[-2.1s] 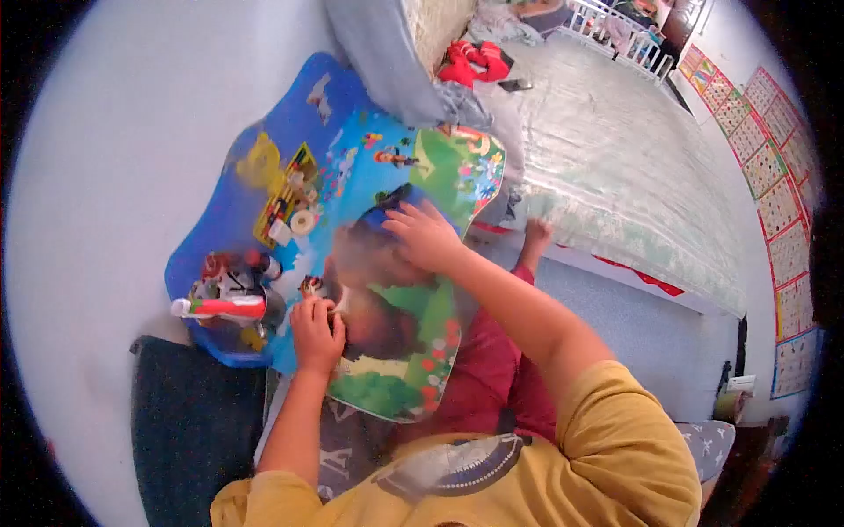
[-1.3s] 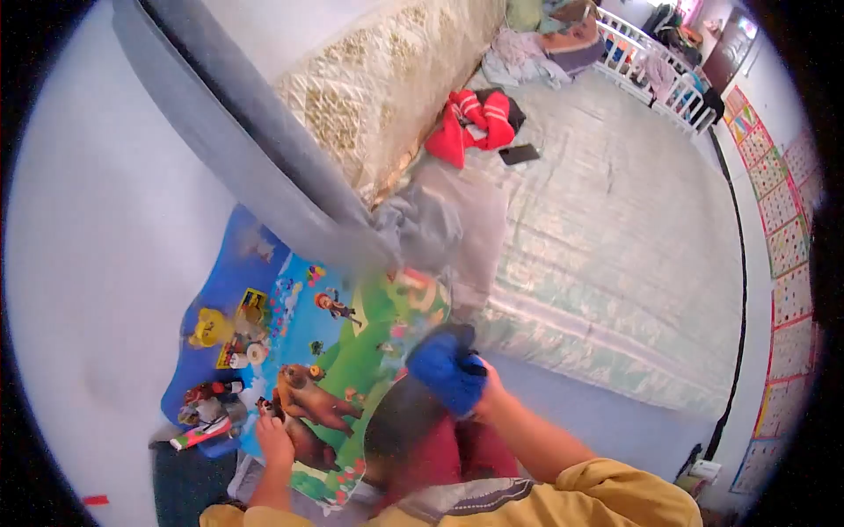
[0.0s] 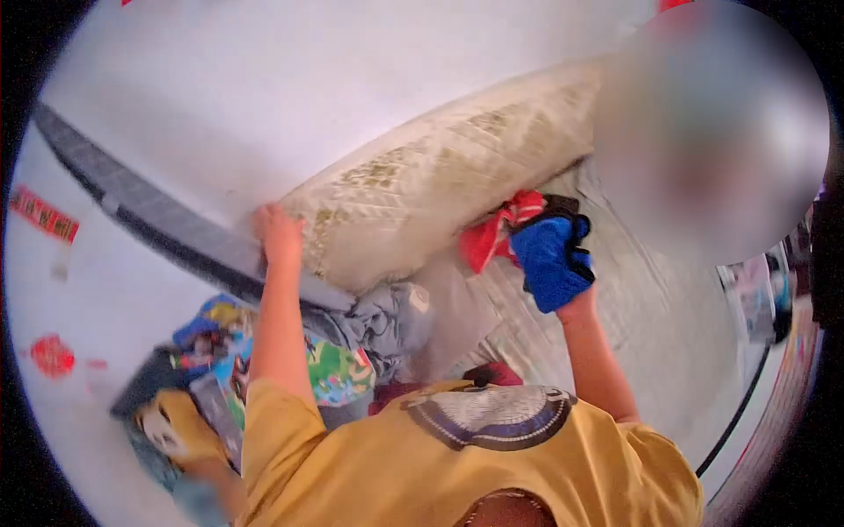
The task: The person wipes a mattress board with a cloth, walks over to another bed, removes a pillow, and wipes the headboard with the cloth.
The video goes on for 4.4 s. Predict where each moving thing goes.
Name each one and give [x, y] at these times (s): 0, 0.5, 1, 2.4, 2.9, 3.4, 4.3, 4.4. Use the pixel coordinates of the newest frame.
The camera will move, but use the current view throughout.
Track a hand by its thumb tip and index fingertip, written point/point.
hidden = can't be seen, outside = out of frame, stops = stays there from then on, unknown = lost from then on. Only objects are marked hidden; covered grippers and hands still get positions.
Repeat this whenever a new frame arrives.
blue and black cloth: [551, 260] [381, 144] [391, 131] [366, 153] [469, 98] [371, 146] [436, 105] [438, 100]
left hand: [299, 223]/[274, 206] [290, 214]/[271, 211] [291, 222]/[268, 205] [306, 217]/[276, 202] [306, 214]/[279, 205] [305, 215]/[279, 204] [410, 146]/[409, 133] [408, 147]/[405, 133]
right hand: [579, 245]/[554, 230] [389, 162]/[380, 131] [399, 139]/[385, 132] [361, 171]/[347, 163] [483, 109]/[466, 95] [373, 165]/[353, 155] [438, 129]/[423, 117] [443, 125]/[427, 114]

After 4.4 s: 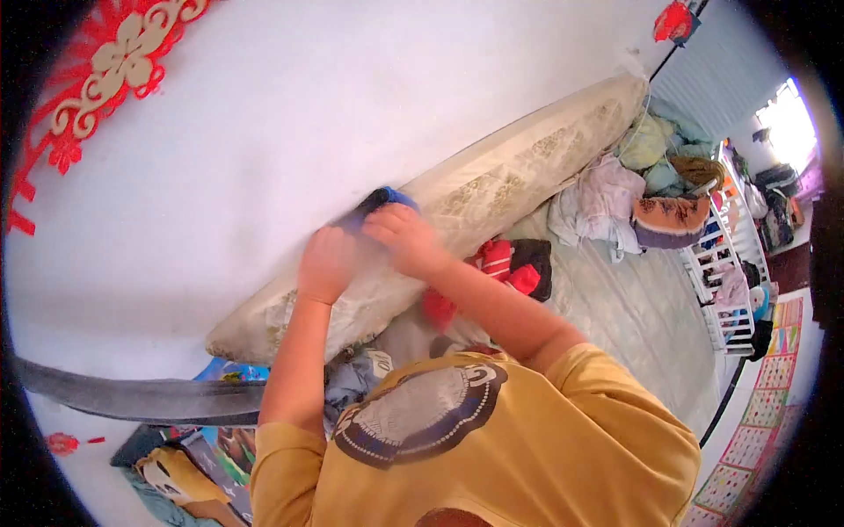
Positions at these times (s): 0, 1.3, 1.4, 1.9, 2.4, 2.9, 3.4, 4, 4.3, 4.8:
blue and black cloth: [380, 207] [451, 168] [483, 147] [507, 182] [546, 148] [407, 206] [512, 133] [468, 179] [548, 129] [457, 169]
left hand: [350, 256]/[345, 244] [356, 246]/[353, 232] [356, 245]/[353, 231] [358, 246]/[353, 240] [357, 244]/[354, 235] [358, 246]/[354, 238] [361, 243]/[357, 229] stops
right hand: [387, 240]/[367, 231] [462, 187]/[452, 166] [493, 164]/[483, 144] [533, 174]/[508, 162] [555, 147]/[550, 135] [407, 231]/[397, 212] [519, 156]/[517, 128] [445, 196]/[480, 173] [536, 126]/[559, 121] [448, 200]/[452, 174]

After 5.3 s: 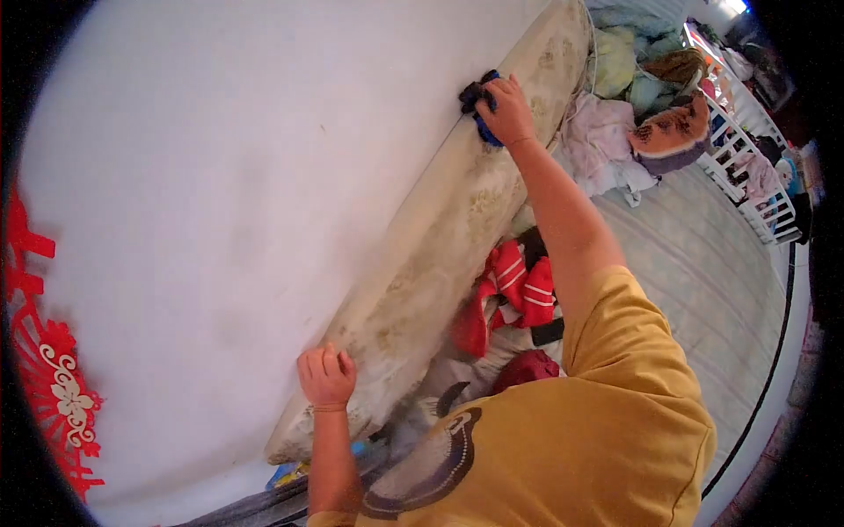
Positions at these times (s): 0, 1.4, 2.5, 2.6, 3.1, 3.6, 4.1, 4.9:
blue and black cloth: [483, 104] [386, 238] [474, 111] [475, 111] [475, 109] [475, 111] [460, 123] [476, 101]
left hand: [341, 353]/[331, 346] [338, 357]/[326, 347] [352, 335]/[348, 323] [387, 292]/[387, 276] [443, 181]/[443, 164] [445, 171]/[441, 160] [447, 181]/[441, 167] [446, 184]/[441, 168]
right hand: [477, 102]/[483, 88] [394, 262]/[391, 245] [476, 113]/[475, 96] [472, 117]/[474, 98] [475, 115]/[473, 96] [477, 117]/[476, 99] [476, 144]/[467, 125] [494, 116]/[483, 102]

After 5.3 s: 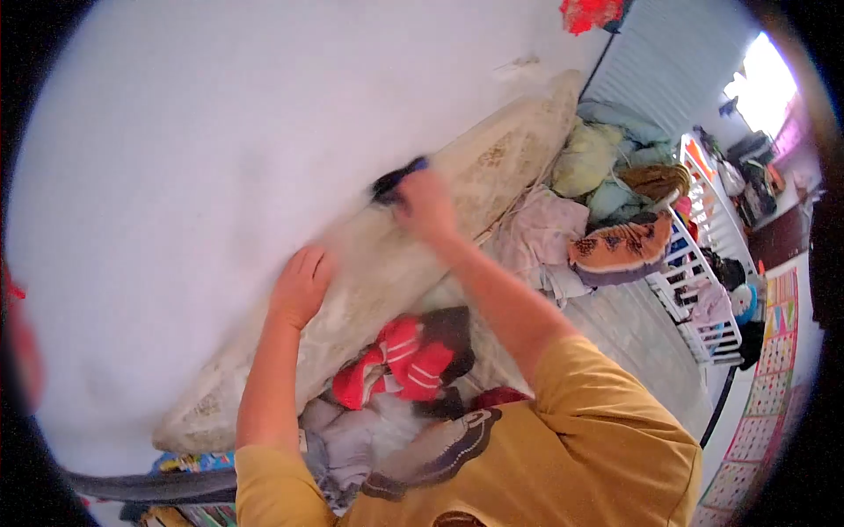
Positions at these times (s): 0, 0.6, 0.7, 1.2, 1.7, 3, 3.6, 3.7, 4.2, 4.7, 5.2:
blue and black cloth: [400, 183] [506, 119] [508, 109] [474, 140] [506, 108] [529, 109] [565, 73] [562, 82] [541, 88] [571, 68] [532, 92]
left hand: [326, 273]/[325, 262] [321, 280]/[324, 263] [320, 278]/[323, 260] [389, 236]/[387, 216] [448, 167]/[448, 159] [476, 147]/[480, 136] [475, 150]/[478, 137] [471, 152]/[474, 141] [473, 150]/[475, 140] stops
right hand: [399, 206]/[405, 194] [504, 123]/[507, 110] [503, 125]/[508, 113] [469, 157]/[466, 145] [510, 120]/[509, 112] [523, 123]/[520, 111] [563, 80]/[564, 74] [554, 86]/[556, 80] [548, 101]/[542, 88] [571, 77]/[571, 68] [535, 109]/[532, 101]

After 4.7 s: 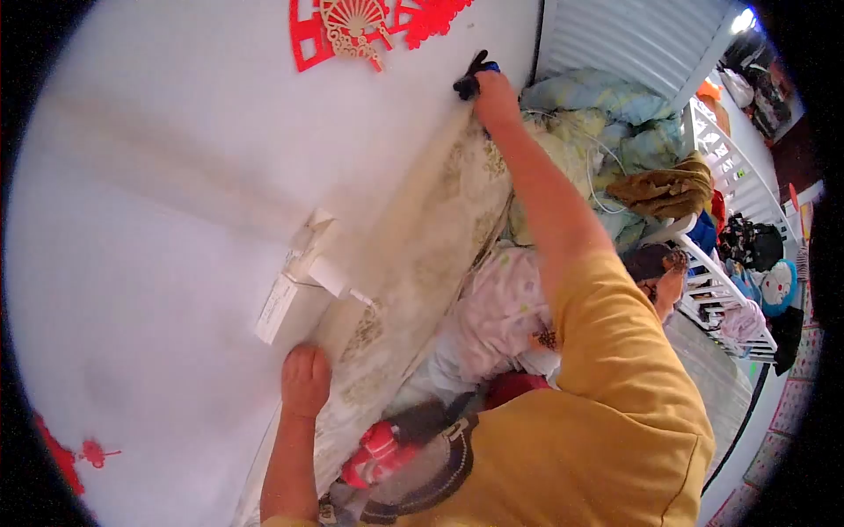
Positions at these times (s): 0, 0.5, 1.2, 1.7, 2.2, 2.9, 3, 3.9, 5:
blue and black cloth: [477, 78] [380, 224] [471, 87] [340, 327] [434, 159] [361, 295] [349, 308] [401, 217] [327, 326]
left hand: [323, 363]/[320, 353] [322, 364]/[321, 353] [323, 366]/[320, 351] [320, 365]/[317, 354] [322, 365]/[320, 353] [321, 363]/[319, 352] [321, 363]/[320, 352] [309, 388]/[310, 371] [311, 384]/[311, 369]
right hand: [481, 95]/[477, 78] [394, 253]/[383, 244] [472, 101]/[473, 88] [341, 341]/[328, 325] [444, 158]/[431, 140] [364, 312]/[348, 297] [352, 335]/[331, 327] [420, 244]/[401, 205] [347, 347]/[333, 324]

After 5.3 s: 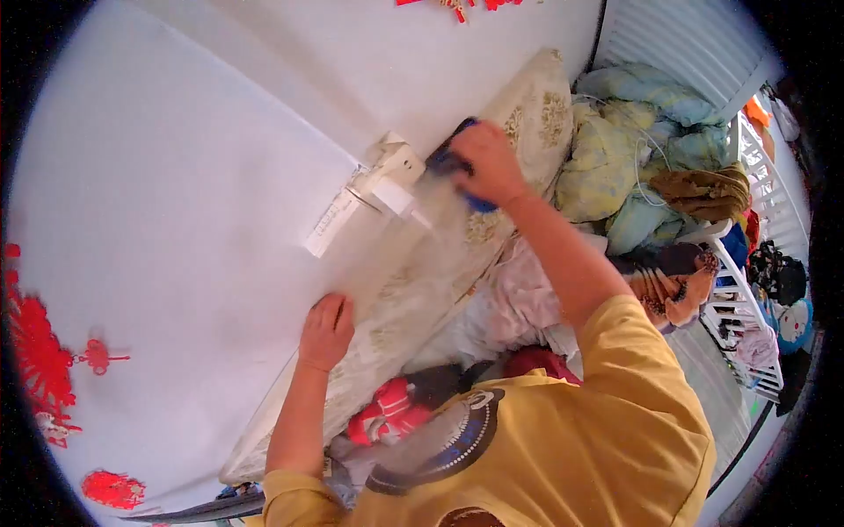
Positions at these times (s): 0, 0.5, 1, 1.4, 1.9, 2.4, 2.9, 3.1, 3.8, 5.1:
blue and black cloth: [458, 158] [442, 195] [461, 150] [500, 101] [425, 226] [509, 89] [453, 182] [457, 149] [512, 118] [520, 220]
right hand: [460, 170]/[455, 148] [422, 229]/[423, 210] [468, 159]/[463, 139] [499, 116]/[502, 98] [408, 259]/[396, 234] [512, 103]/[508, 84] [441, 207]/[428, 190] [468, 162]/[461, 151] [507, 142]/[521, 111] [548, 194]/[514, 191]

